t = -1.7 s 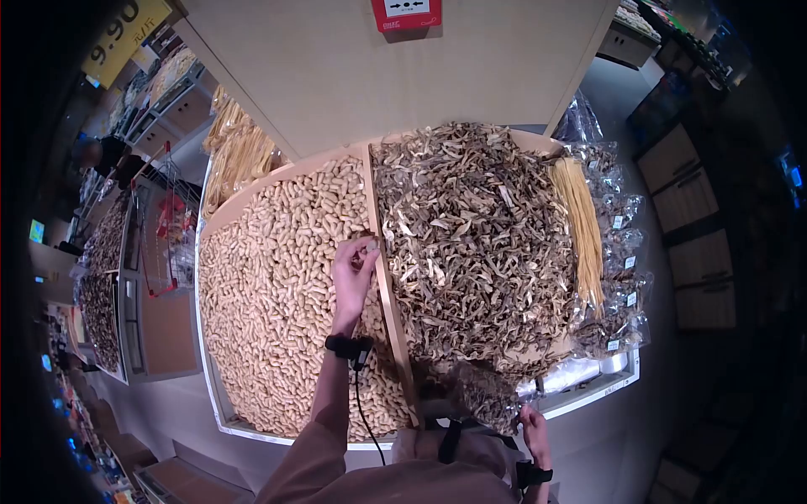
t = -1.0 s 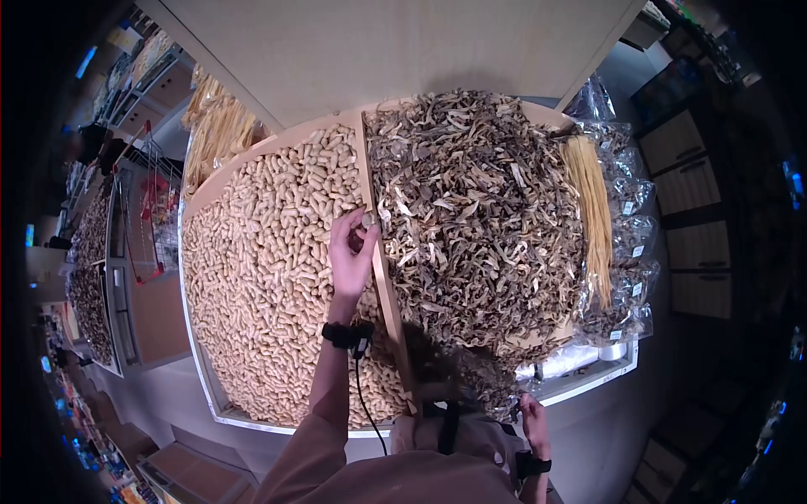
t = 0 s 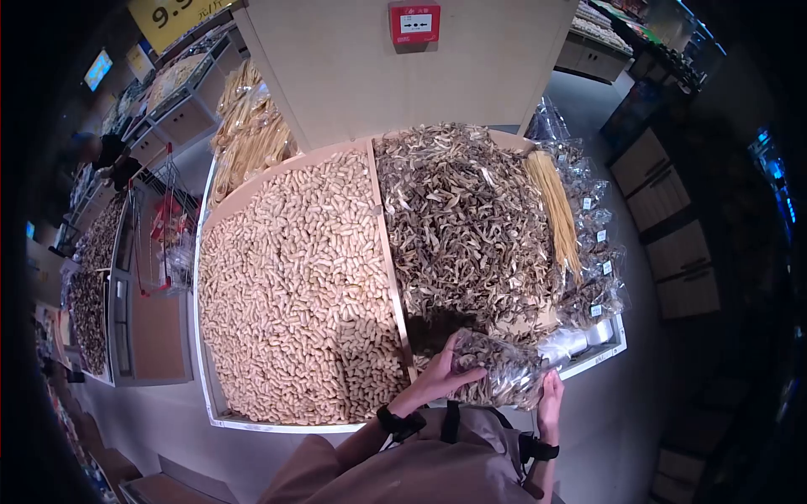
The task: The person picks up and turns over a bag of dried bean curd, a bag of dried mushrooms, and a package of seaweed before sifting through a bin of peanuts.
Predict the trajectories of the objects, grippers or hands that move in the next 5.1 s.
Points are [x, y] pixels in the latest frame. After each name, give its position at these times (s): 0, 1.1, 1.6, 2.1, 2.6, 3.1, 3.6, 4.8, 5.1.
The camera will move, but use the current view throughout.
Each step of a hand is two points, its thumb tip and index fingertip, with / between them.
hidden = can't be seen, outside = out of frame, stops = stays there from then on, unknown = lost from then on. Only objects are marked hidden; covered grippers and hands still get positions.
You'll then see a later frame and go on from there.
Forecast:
clear bag of dried mushrooms: [499, 372] [361, 456] [345, 460] [322, 455] [346, 444] [390, 432] [406, 432] stops
left hand: [482, 370]/[466, 328] [309, 461]/[303, 438] [297, 477]/[318, 456] [337, 472]/[344, 449] [323, 453]/[331, 429] [371, 449]/[338, 420] [377, 446]/[347, 417] [371, 448]/[339, 424] [363, 446]/[329, 423]
right hand: [552, 371]/[542, 384] [421, 439]/[415, 424] [404, 449]/[397, 432] [386, 472]/[390, 437] [398, 458]/[416, 410] [445, 445]/[446, 413] [485, 443]/[462, 420] [452, 443]/[461, 414] [454, 441]/[459, 417]

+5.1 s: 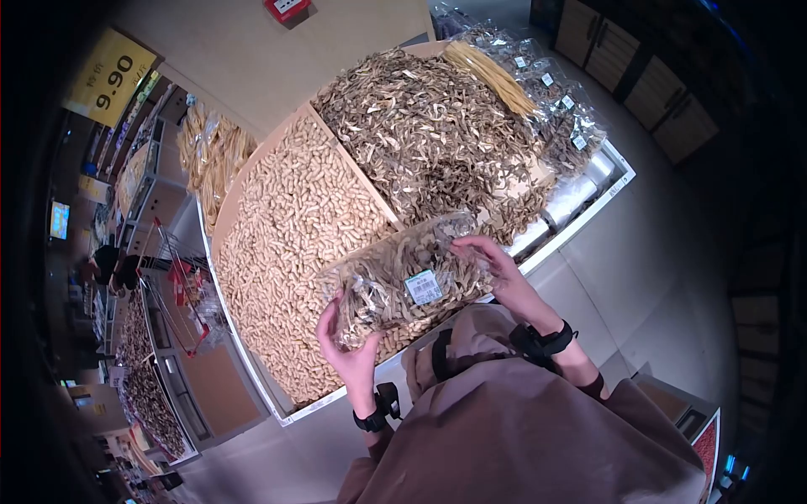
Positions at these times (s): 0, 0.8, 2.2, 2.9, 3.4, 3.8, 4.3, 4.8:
clear bag of dried mushrooms: [410, 280] [407, 313] [414, 275] [448, 298] [475, 276] [588, 239] [690, 207] [706, 175]
left hand: [382, 326]/[333, 303] [372, 356]/[341, 340] [385, 302]/[320, 277] [437, 350]/[394, 297] [460, 321]/[408, 283] [539, 277]/[546, 224] [674, 249]/[669, 209] [698, 195]/[685, 174]
right hand: [467, 274]/[456, 242] [474, 309]/[452, 278] [469, 251]/[472, 242] [494, 274]/[501, 245] [527, 271]/[531, 226] [633, 244]/[618, 213] [713, 239]/[702, 224] [728, 216]/[721, 203]

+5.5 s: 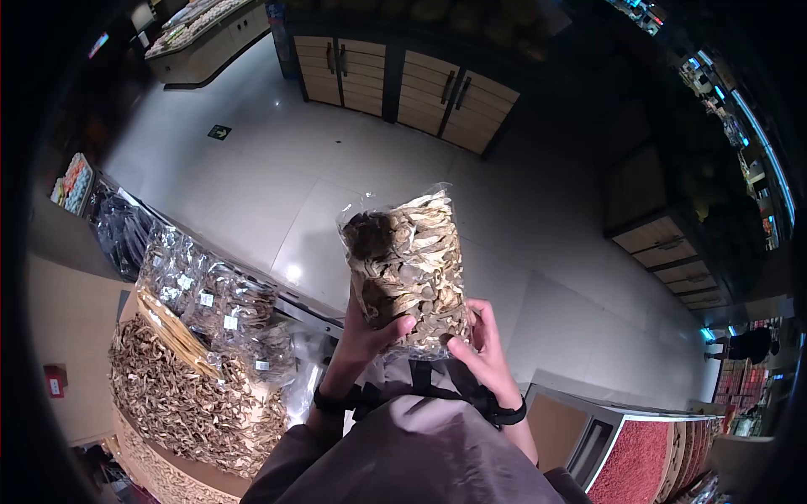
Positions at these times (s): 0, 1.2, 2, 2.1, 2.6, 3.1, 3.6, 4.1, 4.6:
clear bag of dried mushrooms: [406, 271] [372, 160] [211, 208] [201, 218] [181, 258] [150, 197] [145, 152] [142, 151] [130, 144]
left hand: [411, 320]/[383, 267] [389, 176]/[346, 171] [235, 206]/[198, 238] [220, 216]/[189, 248] [184, 253]/[174, 282] [153, 193]/[141, 222] [143, 152]/[136, 171] [148, 143]/[134, 169] [131, 138]/[119, 164]
right hand: [446, 340]/[459, 302] [405, 161]/[393, 144] [242, 209]/[228, 182] [231, 216]/[216, 193] [197, 226]/[185, 231] [164, 174]/[157, 178] [158, 134]/[153, 140] [150, 136]/[148, 143] [139, 135]/[140, 135]

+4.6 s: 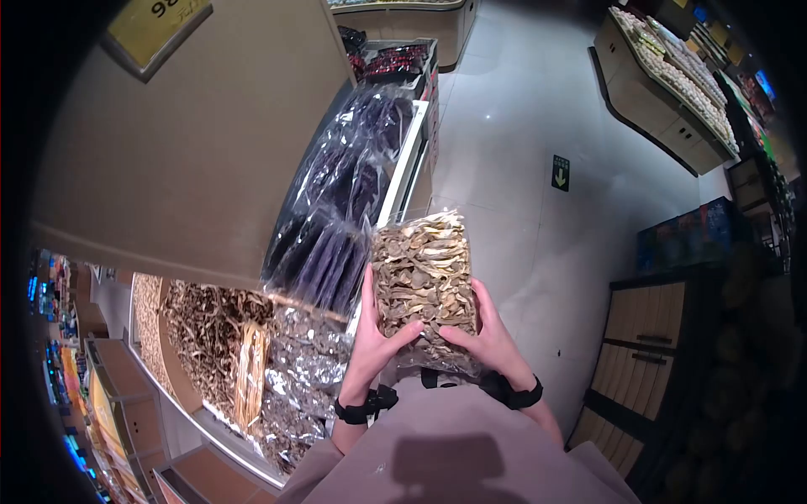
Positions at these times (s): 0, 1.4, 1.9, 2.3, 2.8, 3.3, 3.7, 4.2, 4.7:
clear bag of dried mushrooms: [424, 289] [443, 63] [468, 36] [463, 31] [463, 20] [467, 17] [455, 24] [454, 27] [459, 31]
left hand: [423, 324]/[379, 264] [454, 78]/[405, 61] [474, 47]/[435, 39] [470, 44]/[435, 37] [453, 31]/[419, 34] [477, 32]/[448, 33] [458, 31]/[431, 39] [449, 34]/[422, 40] [442, 38]/[419, 41]
right hand: [440, 329]/[462, 276] [457, 63]/[459, 62] [483, 32]/[480, 37] [478, 26]/[473, 30] [478, 21]/[475, 24] [483, 18]/[473, 21] [488, 13]/[478, 18] [480, 22]/[475, 19] [486, 24]/[480, 28]

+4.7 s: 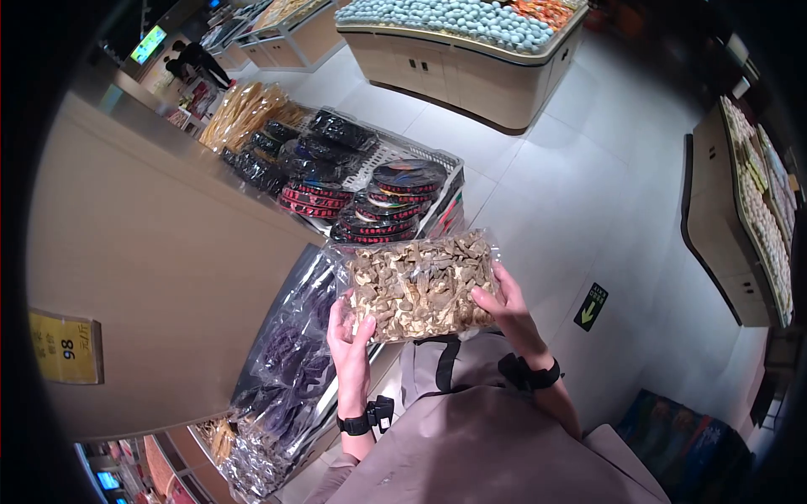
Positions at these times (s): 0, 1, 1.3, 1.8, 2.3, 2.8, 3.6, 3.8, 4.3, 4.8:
clear bag of dried mushrooms: [421, 287] [453, 295] [437, 297] [433, 312] [459, 324] [500, 296] [602, 145] [598, 109] [456, 66] [396, 115]
left hand: [373, 319]/[351, 292] [396, 323]/[371, 287] [382, 322]/[356, 291] [377, 337]/[355, 309] [393, 343]/[369, 309] [417, 315]/[399, 280] [559, 145]/[540, 120] [576, 117]/[556, 98] [474, 89]/[449, 99] [408, 131]/[385, 151]
right hand: [472, 290]/[483, 255] [497, 295]/[503, 269] [485, 295]/[491, 268] [486, 303]/[485, 280] [516, 308]/[504, 294] [537, 301]/[541, 275] [621, 171]/[637, 162] [610, 134]/[627, 123] [511, 104]/[507, 90] [479, 82]/[461, 85]

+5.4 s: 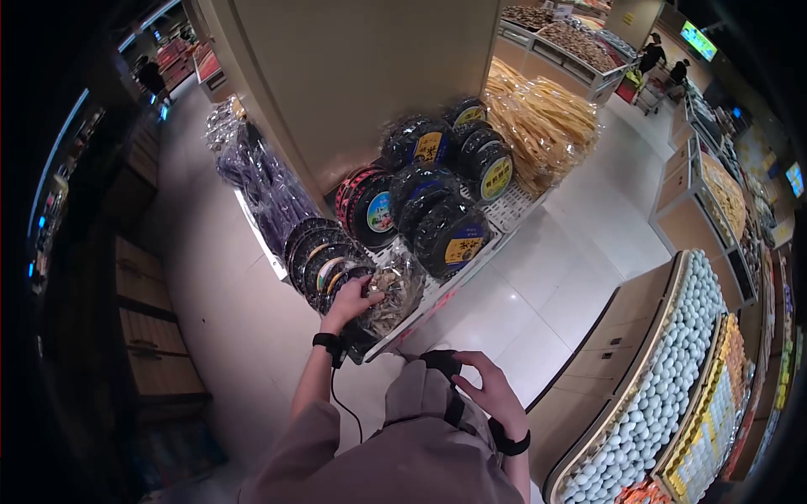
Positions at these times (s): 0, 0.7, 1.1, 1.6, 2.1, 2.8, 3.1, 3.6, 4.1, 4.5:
clear bag of dried mushrooms: [390, 292] [419, 269] [392, 269] [401, 280] [394, 286] [401, 285] [394, 291] stops
round seaweed package with yellow-green label: [492, 173] [492, 173] [492, 173] [492, 173] [492, 173] [492, 173] [492, 173] [492, 173] [498, 172] [514, 148]
left hand: [378, 300]/[372, 277] [413, 255]/[392, 222] [431, 233]/[405, 217] [402, 307]/[381, 284] [402, 309]/[376, 285] [411, 288]/[397, 272] [468, 236]/[461, 221] [516, 179]/[503, 153] [503, 168]/[489, 145] [524, 141]/[508, 121]
right hand: [455, 379]/[458, 357] [509, 253]/[508, 237] [457, 227]/[447, 197] [423, 296]/[391, 280] [418, 297]/[389, 280] [432, 293]/[411, 273] [482, 247]/[467, 234] [569, 194]/[565, 185] [560, 163]/[555, 154] [551, 143]/[548, 126]

